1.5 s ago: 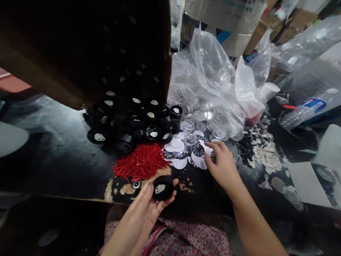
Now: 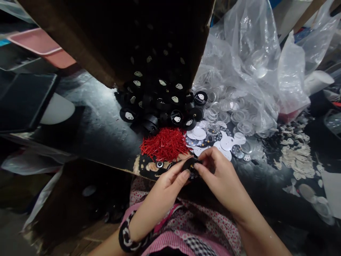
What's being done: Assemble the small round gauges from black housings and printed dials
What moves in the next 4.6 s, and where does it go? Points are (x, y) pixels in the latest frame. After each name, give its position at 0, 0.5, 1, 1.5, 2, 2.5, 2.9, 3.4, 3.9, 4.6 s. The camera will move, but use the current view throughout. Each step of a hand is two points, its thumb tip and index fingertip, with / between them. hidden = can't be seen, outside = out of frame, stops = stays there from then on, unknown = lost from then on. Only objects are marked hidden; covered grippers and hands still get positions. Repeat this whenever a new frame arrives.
black gauge housing: (191, 169) (149, 163) (167, 159) (175, 161) (176, 160) (186, 159) (184, 163) (184, 171) (185, 163) (182, 158)
printed black dial: (192, 170) (150, 163) (167, 160) (176, 161) (177, 161) (186, 160) (186, 164) (187, 164) (187, 163) (183, 158)
red gauge needle: hidden hidden hidden hidden hidden (189, 164) (188, 167) hidden hidden (183, 157)
left hand: (191, 170)/(194, 158) (156, 167)/(158, 158) (164, 159)/(169, 151) (170, 160)/(174, 153) (174, 160)/(178, 151) (187, 162)/(186, 151) (187, 167)/(187, 158) (185, 176)/(188, 162) (181, 164)/(185, 154) (181, 156)/(185, 152)
right hand: (197, 164)/(199, 161) (192, 156)/(190, 156) (193, 151)/(194, 154) (191, 157)/(192, 159) (192, 164)/(192, 165) (194, 165)/(191, 169) (194, 168)/(193, 174) (193, 174)/(196, 185) (192, 163)/(189, 166) (218, 127)/(215, 123)

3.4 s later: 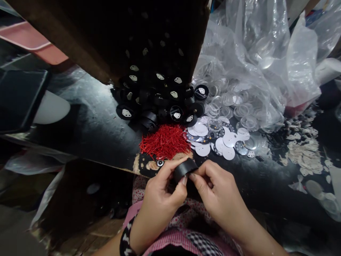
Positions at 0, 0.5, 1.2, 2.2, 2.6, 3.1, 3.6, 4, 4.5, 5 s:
black gauge housing: (185, 169) (187, 161) (183, 156) (194, 166) (196, 169) (195, 173) (190, 158) (183, 189) (181, 218) (149, 209)
printed black dial: (188, 162) (188, 162) (184, 156) (194, 166) (196, 171) (193, 165) (190, 159) (182, 192) hidden hidden
red gauge needle: hidden hidden (184, 155) (194, 166) hidden hidden hidden (180, 190) hidden hidden
clear plastic gauge cover: hidden hidden hidden (195, 165) (196, 170) (195, 173) (190, 158) (180, 191) hidden hidden
left hand: (186, 175)/(189, 160) (182, 162)/(186, 152) (182, 155)/(186, 150) (199, 170)/(200, 152) (200, 172)/(201, 155) (203, 175)/(204, 158) (192, 162)/(193, 150) (173, 171)/(188, 162) (167, 200)/(185, 208) (130, 186)/(143, 199)
right hand: (194, 173)/(198, 184) (193, 161)/(190, 165) (220, 123)/(217, 119) (200, 146)/(199, 160) (205, 149)/(199, 162) (203, 148)/(204, 166) (200, 146)/(200, 153) (180, 199)/(194, 198) (168, 239)/(193, 231) (161, 228)/(178, 220)

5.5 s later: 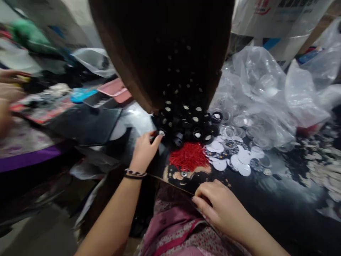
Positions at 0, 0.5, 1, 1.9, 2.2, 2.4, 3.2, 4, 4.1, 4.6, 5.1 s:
black gauge housing: (159, 134) (169, 159) (203, 166) (207, 182) (191, 171) (189, 161) (195, 165) (202, 164) (205, 164) (206, 167) (206, 173)
printed black dial: hidden hidden (222, 166) (208, 184) (191, 173) (188, 161) (195, 167) (202, 166) (205, 165) (207, 169) (208, 170)
left hand: (158, 134)/(155, 134) (169, 158)/(165, 150) (195, 160)/(204, 159) (208, 187)/(209, 175) (190, 173)/(190, 165) (188, 163)/(190, 157) (194, 167)/(196, 162) (201, 166)/(199, 155) (204, 168)/(204, 158) (207, 172)/(207, 164) (206, 180)/(206, 167)
right hand: (191, 199)/(195, 205) (238, 159)/(241, 151) (227, 165)/(222, 155) (215, 181)/(213, 176) (210, 160)/(211, 163) (208, 158)/(209, 161) (209, 165)/(209, 165) (210, 171)/(209, 174) (211, 170)/(210, 174) (213, 173)/(213, 179) (214, 177)/(217, 187)

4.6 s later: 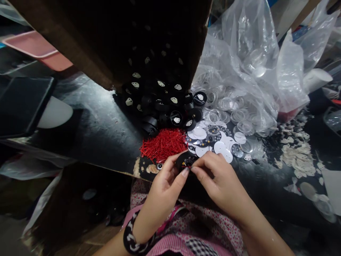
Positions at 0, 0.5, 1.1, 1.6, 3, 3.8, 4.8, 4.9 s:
black gauge housing: (186, 161) (186, 169) (188, 164) (191, 162) (185, 178) hidden hidden hidden
black gauge housing: (150, 125) (150, 125) (150, 125) (150, 125) (150, 125) (139, 132) (182, 175) (181, 174)
printed black dial: (188, 163) (189, 164) (189, 165) (192, 162) (185, 179) hidden hidden hidden
left hand: (188, 167)/(189, 156) (186, 176)/(187, 161) (184, 166)/(185, 156) (184, 161)/(187, 152) (187, 180)/(191, 168) (146, 135)/(135, 123) (175, 164)/(185, 163) (172, 164)/(185, 163)
right hand: (194, 167)/(195, 174) (196, 172)/(198, 184) (193, 165)/(192, 170) (215, 136)/(215, 133) (191, 158)/(192, 170) (185, 174)/(184, 182) (228, 154)/(225, 149) (233, 150)/(227, 148)

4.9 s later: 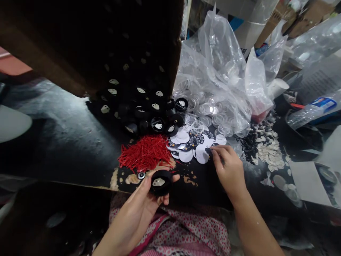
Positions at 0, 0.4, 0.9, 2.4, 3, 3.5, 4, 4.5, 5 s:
black gauge housing: (161, 182) (154, 177) (164, 169) (150, 174) (162, 170) (163, 173) (163, 181) (166, 174) (168, 168)
printed black dial: (210, 151) (177, 167) (172, 171) (150, 175) (161, 171) (165, 175) (166, 175) (167, 176) (169, 169)
red gauge needle: hidden hidden hidden (165, 176) (162, 177) (167, 179) (168, 175) (169, 172) (170, 169)
left hand: (150, 172)/(166, 169) (136, 171)/(156, 163) (155, 170)/(162, 159) (150, 176)/(155, 172) (160, 173)/(160, 160) (167, 179)/(167, 168) (164, 188)/(165, 172) (164, 175)/(168, 166) (161, 168)/(166, 159)
right hand: (212, 152)/(207, 151) (175, 171)/(171, 158) (179, 165)/(170, 158) (171, 176)/(168, 177) (170, 176)/(167, 181) (173, 177)/(173, 184) (172, 184)/(174, 196) (172, 174)/(169, 179) (194, 131)/(197, 120)

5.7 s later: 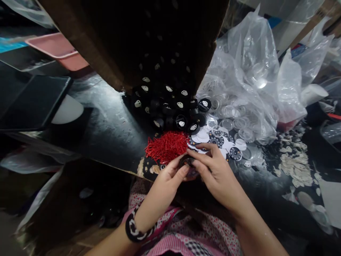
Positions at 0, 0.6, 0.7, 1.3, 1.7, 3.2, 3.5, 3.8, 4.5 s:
black gauge housing: (189, 166) (193, 171) (186, 173) hidden hidden hidden hidden hidden hidden
black gauge housing: (158, 124) (158, 124) (158, 124) (155, 122) (146, 130) (191, 166) (192, 169) (190, 173) (178, 166)
printed black dial: (189, 166) (193, 172) (186, 174) hidden hidden hidden hidden hidden hidden
printed black dial: hidden hidden hidden hidden hidden (192, 168) (193, 172) (191, 173) (179, 166)
clear plastic gauge cover: (190, 166) (193, 171) (187, 173) hidden hidden hidden hidden hidden hidden
left hand: (190, 165)/(191, 152) (196, 170)/(199, 159) (189, 177)/(192, 163) (150, 131)/(161, 119) (150, 133)/(144, 124) (190, 166)/(192, 156) (189, 169)/(194, 160) (193, 178)/(194, 164) (178, 167)/(183, 164)
right hand: (194, 160)/(185, 152) (199, 150)/(194, 162) (193, 153)/(191, 166) (195, 161)/(192, 168) (197, 169)/(195, 168) (197, 163)/(199, 164) (199, 166)/(200, 167) (197, 173)/(200, 169) (194, 164)/(194, 166)

